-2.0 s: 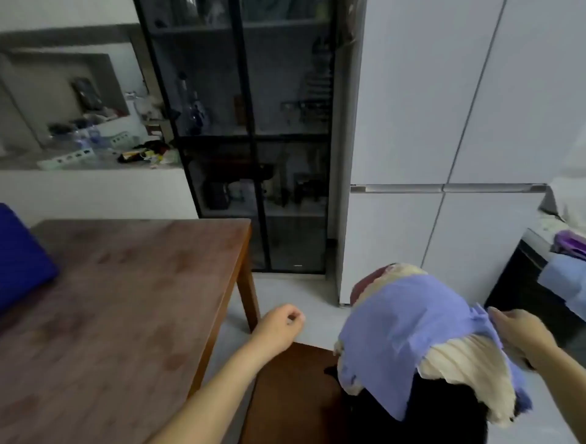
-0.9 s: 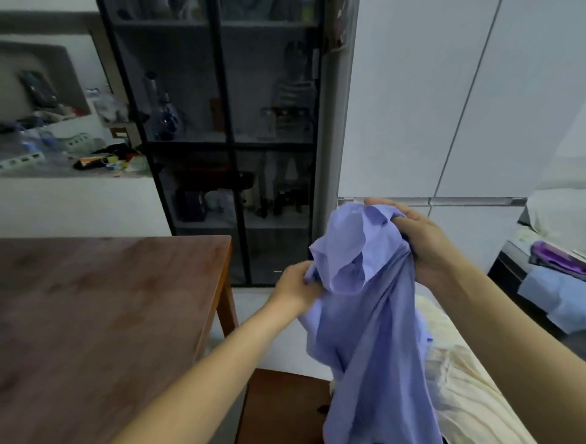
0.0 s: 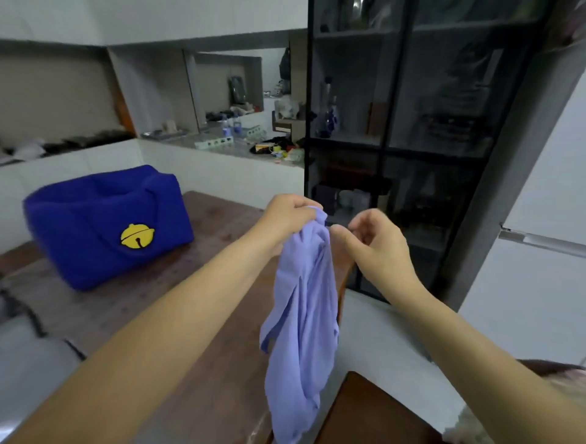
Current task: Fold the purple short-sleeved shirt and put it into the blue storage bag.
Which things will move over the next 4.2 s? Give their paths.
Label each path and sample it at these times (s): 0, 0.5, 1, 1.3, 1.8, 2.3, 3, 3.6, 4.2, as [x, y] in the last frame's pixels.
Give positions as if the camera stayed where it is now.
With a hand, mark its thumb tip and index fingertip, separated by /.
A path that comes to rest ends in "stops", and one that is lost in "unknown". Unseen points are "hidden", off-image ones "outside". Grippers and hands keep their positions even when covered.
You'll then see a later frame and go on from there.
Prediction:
purple short-sleeved shirt: [304, 320] [311, 315] [331, 306] [324, 303] [340, 296] [333, 302] [336, 281] [294, 289] [231, 285]
left hand: [315, 214]/[324, 209] [297, 214]/[302, 191] [280, 217]/[271, 226] [268, 206]/[260, 215] [297, 224]/[285, 230] [299, 208]/[301, 207] [277, 172]/[264, 182] [217, 117]/[184, 114] [192, 215]/[179, 211]
right hand: [330, 228]/[348, 230] [291, 252]/[306, 249] [372, 235]/[368, 231] [397, 214]/[396, 209] [388, 180]/[362, 176] [402, 203]/[395, 205] [410, 164]/[413, 165] [320, 113]/[339, 105] [241, 202]/[247, 199]

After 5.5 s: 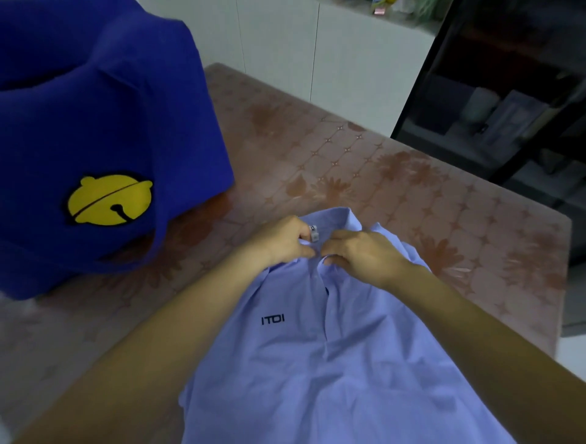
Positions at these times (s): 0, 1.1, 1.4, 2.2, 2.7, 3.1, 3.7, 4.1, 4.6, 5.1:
left hand: [313, 252]/[300, 249] [303, 238]/[301, 247] [306, 237]/[302, 248] [310, 281]/[306, 277] [318, 268]/[301, 273] [311, 273]/[294, 294] [312, 281]/[315, 290] [314, 283]/[317, 288] [314, 311]/[300, 324] [316, 305]/[300, 327]
right hand: [332, 262]/[325, 263] [319, 233]/[318, 229] [322, 243]/[330, 252] [332, 272]/[332, 275] [334, 267]/[327, 265] [325, 276]/[323, 278] [320, 278]/[316, 279] [318, 278]/[316, 279] [340, 310]/[334, 307] [328, 307]/[329, 308]

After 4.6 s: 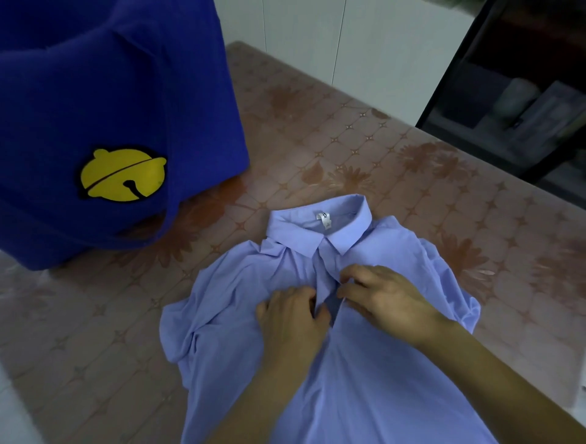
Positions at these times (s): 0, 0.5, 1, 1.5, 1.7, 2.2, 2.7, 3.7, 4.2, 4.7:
purple short-sleeved shirt: [334, 357] [332, 357] [332, 358] [330, 358] [331, 358] [339, 352] [343, 358] [337, 318] [348, 350] [348, 406]
left hand: [324, 303]/[309, 315] [327, 296]/[309, 318] [326, 297]/[321, 322] [327, 307]/[336, 321] [322, 308]/[338, 310] [217, 288]/[198, 271] [195, 248]/[184, 249] [303, 229]/[288, 199] [274, 350]/[249, 322] outside
right hand: [352, 303]/[345, 300] [339, 299]/[340, 301] [334, 302]/[338, 305] [332, 300]/[336, 299] [330, 297]/[340, 293] [452, 284]/[470, 275] [509, 290]/[509, 306] [465, 225]/[463, 209] [505, 276]/[535, 261] outside

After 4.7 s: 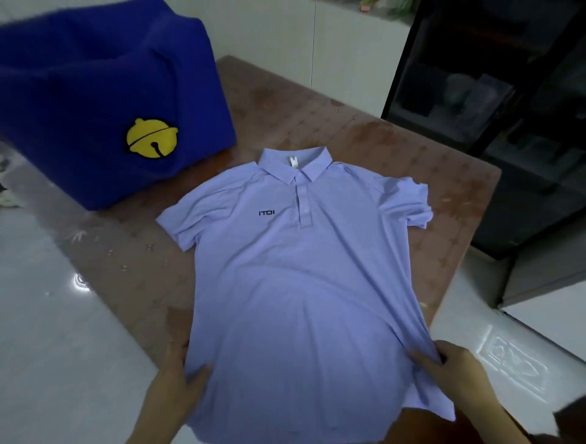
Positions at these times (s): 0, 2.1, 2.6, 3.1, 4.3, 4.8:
purple short-sleeved shirt: [304, 288] [319, 292] [327, 295] [335, 291] hidden hidden
left hand: [217, 361]/[186, 320] [254, 201]/[255, 191] [275, 235]/[266, 231] [338, 194]/[340, 190] unknown
right hand: [413, 351]/[432, 365] [275, 418]/[296, 409] unknown

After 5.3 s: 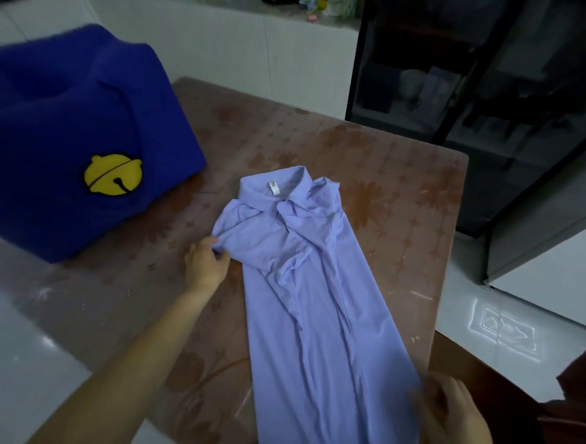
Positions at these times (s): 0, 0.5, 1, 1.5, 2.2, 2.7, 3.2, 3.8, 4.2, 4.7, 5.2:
purple short-sleeved shirt: hidden [301, 293] [299, 283] [315, 278] [310, 278] [305, 278] [305, 278] [304, 280] [313, 290] [316, 327] [321, 331]

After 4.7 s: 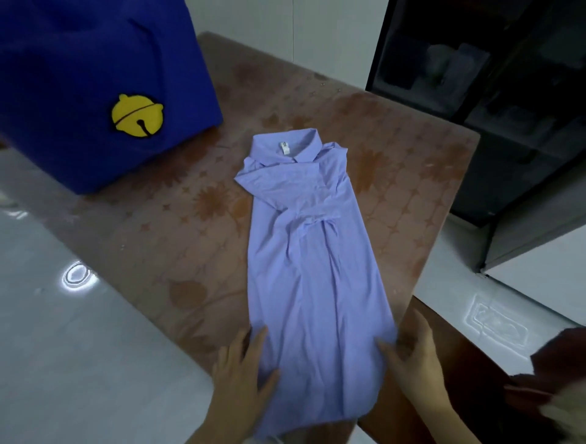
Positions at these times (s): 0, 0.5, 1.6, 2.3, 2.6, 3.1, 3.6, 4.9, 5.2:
purple short-sleeved shirt: [309, 275] [315, 278] [305, 249] [303, 234] [305, 236] [301, 227] [300, 225] [301, 243] [298, 239]
left hand: [280, 362]/[265, 331] [274, 404]/[288, 375] [260, 224]/[263, 222] [258, 178]/[252, 181] [272, 177]/[245, 161] [275, 308]/[283, 265] [250, 285]/[262, 276] [297, 244]/[292, 233] [276, 229]/[247, 215]
right hand: [371, 345]/[406, 312] [378, 366]/[391, 318] [361, 222]/[360, 224] [334, 178]/[340, 182] [325, 174]/[346, 154] [341, 292]/[332, 258] [367, 264]/[358, 258] [303, 235]/[306, 226] [322, 227]/[348, 202]

